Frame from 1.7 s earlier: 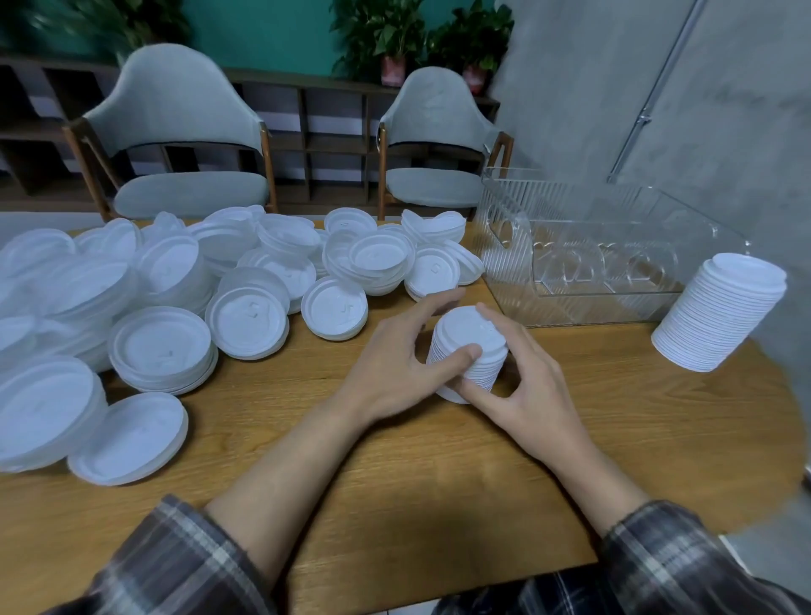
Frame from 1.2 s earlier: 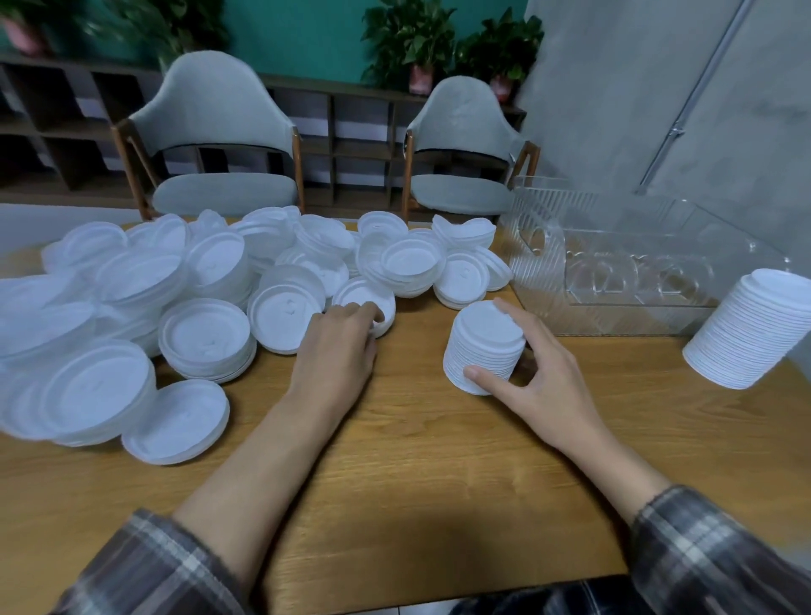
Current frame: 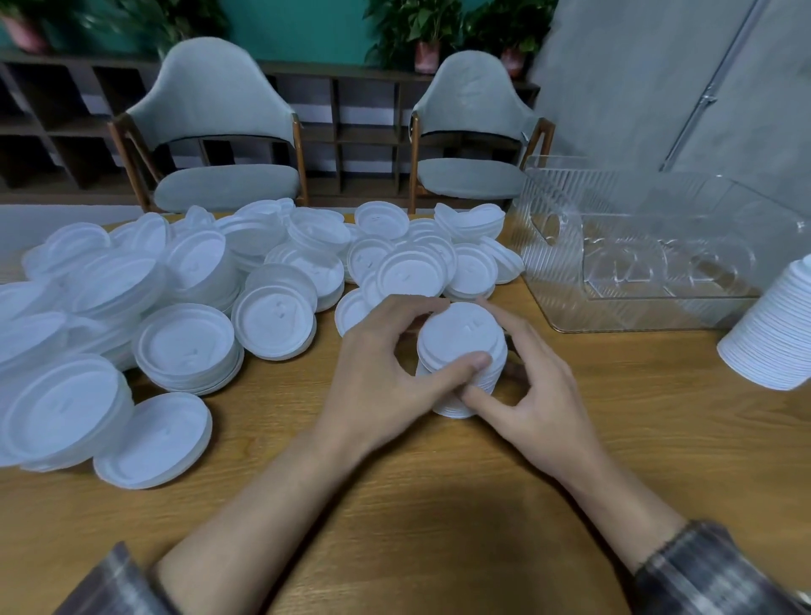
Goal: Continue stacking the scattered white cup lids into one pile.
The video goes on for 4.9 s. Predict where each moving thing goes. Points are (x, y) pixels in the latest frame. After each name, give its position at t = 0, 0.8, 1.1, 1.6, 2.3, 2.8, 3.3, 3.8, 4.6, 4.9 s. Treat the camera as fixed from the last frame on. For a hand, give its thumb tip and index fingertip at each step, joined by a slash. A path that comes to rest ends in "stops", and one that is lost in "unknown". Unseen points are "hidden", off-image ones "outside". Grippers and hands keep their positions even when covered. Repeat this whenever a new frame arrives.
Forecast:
stack of white cup lids: (461, 361) (462, 363) (484, 351) (484, 351) (472, 361) (472, 357) stops
white cup lid: (459, 335) (461, 337) (491, 326) (491, 327) hidden hidden hidden hidden hidden hidden
white cup lid: (411, 275) (411, 275) (411, 275) (410, 296) (484, 327) (481, 329) (492, 329) (493, 326) hidden hidden
white cup lid: hidden hidden hidden hidden (396, 297) (396, 297) (396, 301) (420, 267) (473, 323) (476, 324)
left hand: (478, 351)/(453, 312) (468, 340)/(450, 311) (394, 325)/(403, 287) (413, 316)/(393, 315) (473, 329)/(457, 299) (477, 335)/(453, 314) (397, 337)/(409, 317) (397, 284)/(381, 254) (461, 349)/(461, 287) (489, 349)/(461, 292)
right hand: (453, 382)/(474, 307) (448, 393)/(470, 311) (468, 375)/(498, 300) (468, 374)/(497, 299) (455, 373)/(495, 286) (459, 374)/(487, 294) (465, 374)/(493, 298) (467, 368)/(492, 296) (461, 368)/(492, 292) (464, 371)/(491, 288)

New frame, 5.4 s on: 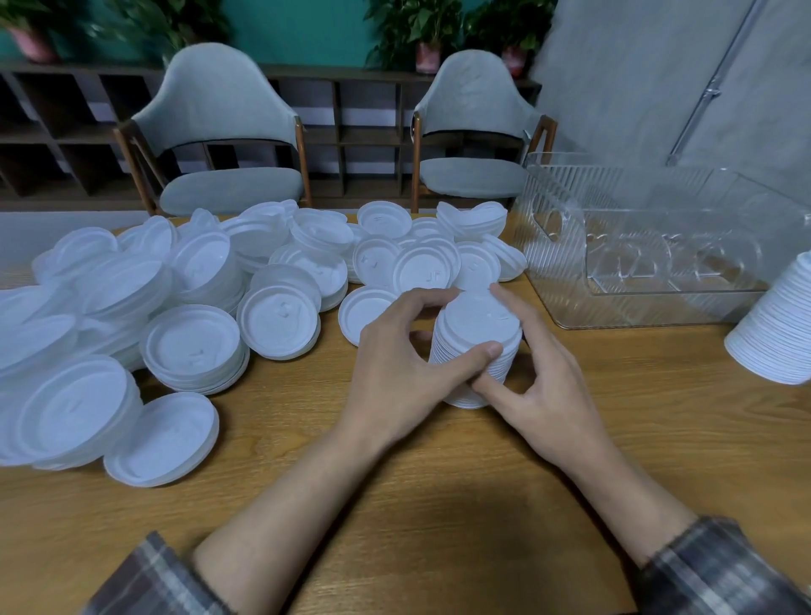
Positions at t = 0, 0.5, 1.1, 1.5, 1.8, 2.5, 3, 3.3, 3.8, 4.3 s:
stack of white cup lids: (475, 353) (473, 353) (491, 344) (491, 345) (491, 344) (467, 362) (472, 357) (470, 358) (487, 345) (487, 347)
white cup lid: (478, 322) (475, 323) (497, 316) (498, 318) (498, 316) hidden hidden hidden hidden hidden
white cup lid: (367, 313) (367, 313) (374, 317) (380, 319) (402, 297) (473, 321) (474, 325) (473, 328) (493, 317) (493, 317)
white cup lid: hidden hidden hidden hidden (382, 328) (382, 328) (382, 328) (382, 328) (382, 328) (403, 331)
left hand: (494, 345)/(463, 294) (495, 350)/(460, 299) (407, 339)/(402, 312) (397, 347)/(400, 324) (413, 311)/(401, 293) (443, 302)/(451, 294) (483, 349)/(460, 296) (481, 353)/(462, 295) (421, 331)/(409, 304) (418, 362)/(415, 340)
right hand: (463, 372)/(488, 292) (463, 374)/(485, 297) (477, 366)/(502, 296) (478, 365)/(502, 295) (479, 359)/(502, 293) (457, 375)/(490, 287) (466, 371)/(486, 295) (469, 374)/(487, 303) stops

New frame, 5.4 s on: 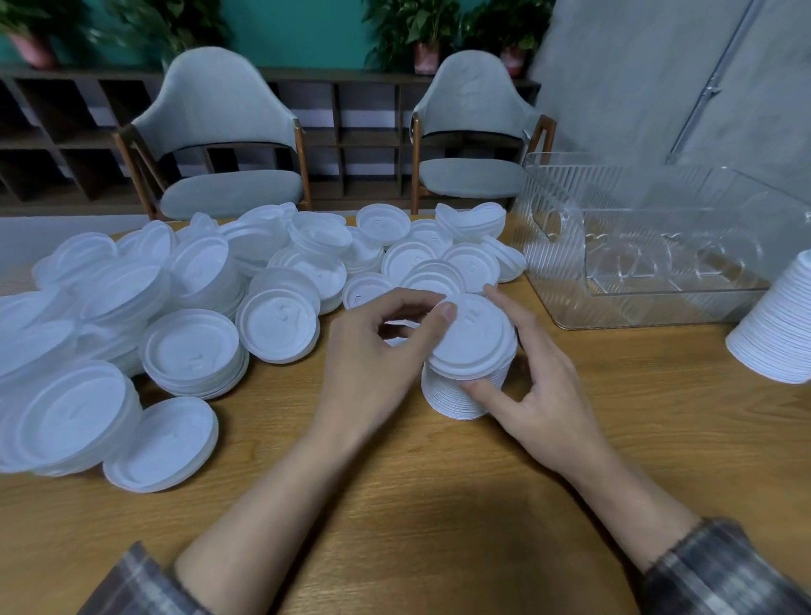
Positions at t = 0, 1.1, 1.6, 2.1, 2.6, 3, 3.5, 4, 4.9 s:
stack of white cup lids: (466, 368) (468, 361) (468, 361) (467, 360) (482, 353) (482, 352) (471, 363) stops
white cup lid: (465, 334) (460, 329) (457, 330) (451, 336) (482, 326) (484, 323) hidden hidden hidden
white cup lid: hidden (378, 343) (378, 343) (389, 344) (399, 345) (420, 291) (440, 300) (470, 325) (472, 327)
left hand: (442, 312)/(446, 306) (495, 358)/(468, 295) (481, 357)/(459, 297) (449, 323)/(449, 290) (408, 369)/(414, 358) (376, 289)/(386, 278) (395, 292)/(400, 275) (483, 341)/(459, 297) (497, 353)/(466, 288)
right hand: (460, 377)/(483, 293) (467, 378)/(485, 301) (465, 382)/(487, 299) (453, 389)/(480, 305) (466, 382)/(498, 302) (473, 362)/(497, 299) (465, 372)/(497, 287) (463, 374)/(488, 292) (465, 378)/(491, 289)

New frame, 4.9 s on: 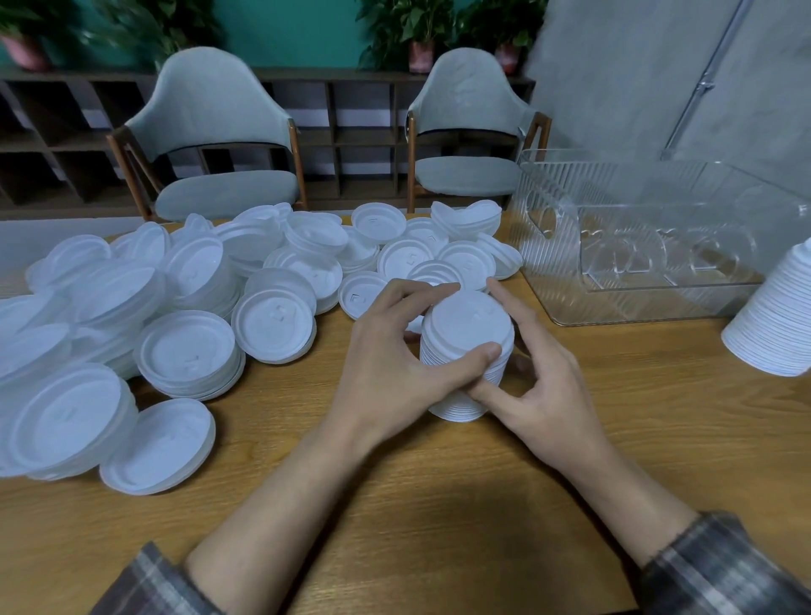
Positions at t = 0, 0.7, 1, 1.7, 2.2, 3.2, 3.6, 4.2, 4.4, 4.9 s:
stack of white cup lids: (465, 359) (467, 360) (466, 359) (499, 347) (495, 348) (474, 353) (472, 352) (498, 343) stops
white cup lid: (468, 325) (468, 328) (469, 327) (506, 315) (504, 315) hidden hidden hidden hidden hidden
white cup lid: (417, 299) (417, 299) (417, 299) (414, 314) (420, 285) (475, 315) (475, 319) (505, 311) stops
white cup lid: hidden hidden hidden hidden (421, 323) (421, 323) (421, 323) (420, 318) (416, 321) (425, 287)
left hand: (493, 350)/(462, 285) (493, 357)/(464, 298) (491, 359)/(461, 296) (420, 348)/(430, 337) (382, 283)/(389, 261) (466, 321)/(459, 284) (482, 336)/(458, 285) (429, 358)/(421, 332) (417, 349)/(413, 347) (411, 306)/(395, 249)
right hand: (461, 376)/(486, 287) (465, 380)/(483, 300) (450, 397)/(476, 299) (476, 377)/(513, 295) (472, 379)/(509, 295) (472, 362)/(497, 284) (470, 371)/(496, 293) (474, 371)/(516, 291) (475, 371)/(517, 291) (484, 351)/(516, 293)

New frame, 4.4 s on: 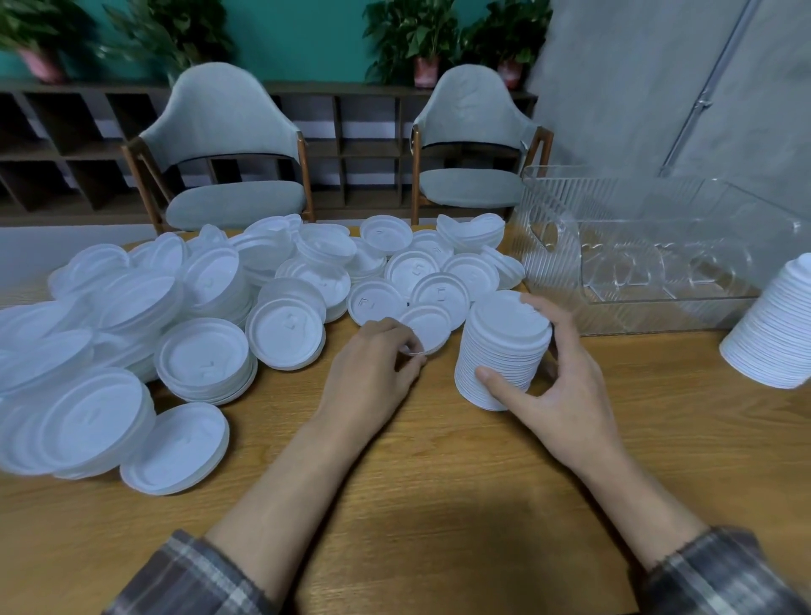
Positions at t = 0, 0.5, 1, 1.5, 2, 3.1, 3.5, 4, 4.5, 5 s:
stack of white cup lids: (502, 351) (501, 351) (488, 356) (482, 359) (478, 358) (510, 344) (507, 344) (491, 351) stops
white cup lid: (422, 330) (432, 298) (482, 309) (485, 321) (482, 327) (518, 313) (515, 311) hidden hidden hidden
white cup lid: (440, 298) (440, 298) (440, 298) (440, 298) (440, 298) (430, 312) (432, 284) (489, 299) (493, 312) (496, 316)
left hand: (423, 356)/(419, 355) (418, 315)/(404, 261) (468, 330)/(451, 288) (475, 348)/(459, 284) (493, 351)/(462, 300) (447, 343)/(426, 338) (427, 310)/(411, 270) (469, 305)/(471, 270) (502, 324)/(485, 278) (475, 310)/(476, 280)
right hand: (479, 379)/(520, 302) (488, 359)/(519, 304) (477, 360)/(519, 285) (473, 368)/(509, 289) (463, 380)/(497, 301) (485, 365)/(536, 292) (494, 353)/(534, 291) (479, 360)/(529, 276) (479, 364)/(512, 294) (467, 372)/(512, 299)

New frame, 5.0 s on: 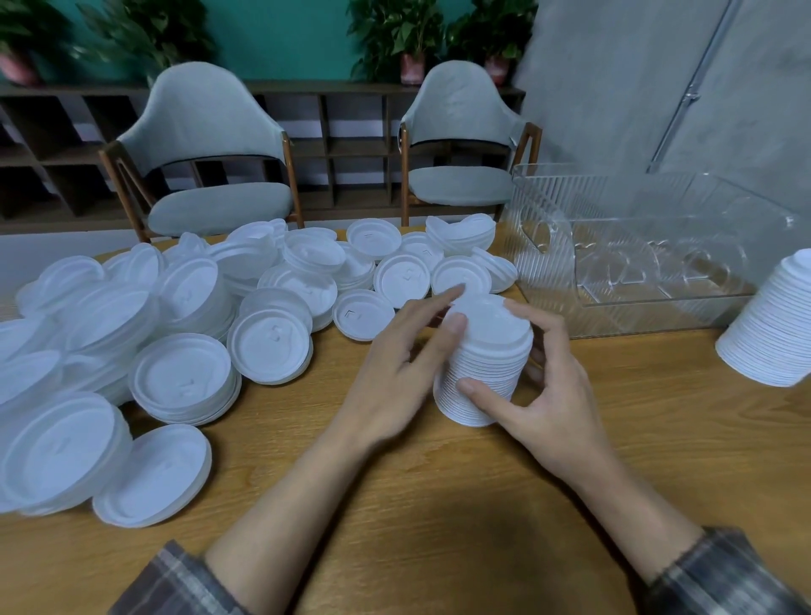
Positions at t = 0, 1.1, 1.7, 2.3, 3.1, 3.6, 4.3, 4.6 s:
stack of white cup lids: (483, 360) (497, 351) (497, 350) (497, 347) (495, 349) (564, 346) stops
white cup lid: (489, 326) (504, 319) hidden hidden hidden hidden hidden hidden
white cup lid: (364, 314) (423, 283) (503, 308) (502, 311) (499, 317) (576, 312) stops
white cup lid: (460, 279) (460, 279) (460, 279) (460, 279) (460, 279) (460, 279) (462, 284) (464, 299)
left hand: (466, 321)/(467, 287) (396, 301)/(387, 258) (483, 318)/(470, 295) (515, 334)/(478, 282) (504, 337)/(477, 289) (452, 312)/(467, 318) (439, 321)/(465, 296) (465, 333)/(476, 314)
right hand: (460, 385)/(505, 306) (474, 375)/(519, 300) (484, 364)/(551, 279) (487, 365)/(536, 289) (469, 379)/(522, 298) (534, 378)/(592, 300) (535, 374)/(600, 301) (536, 375)/(600, 302)

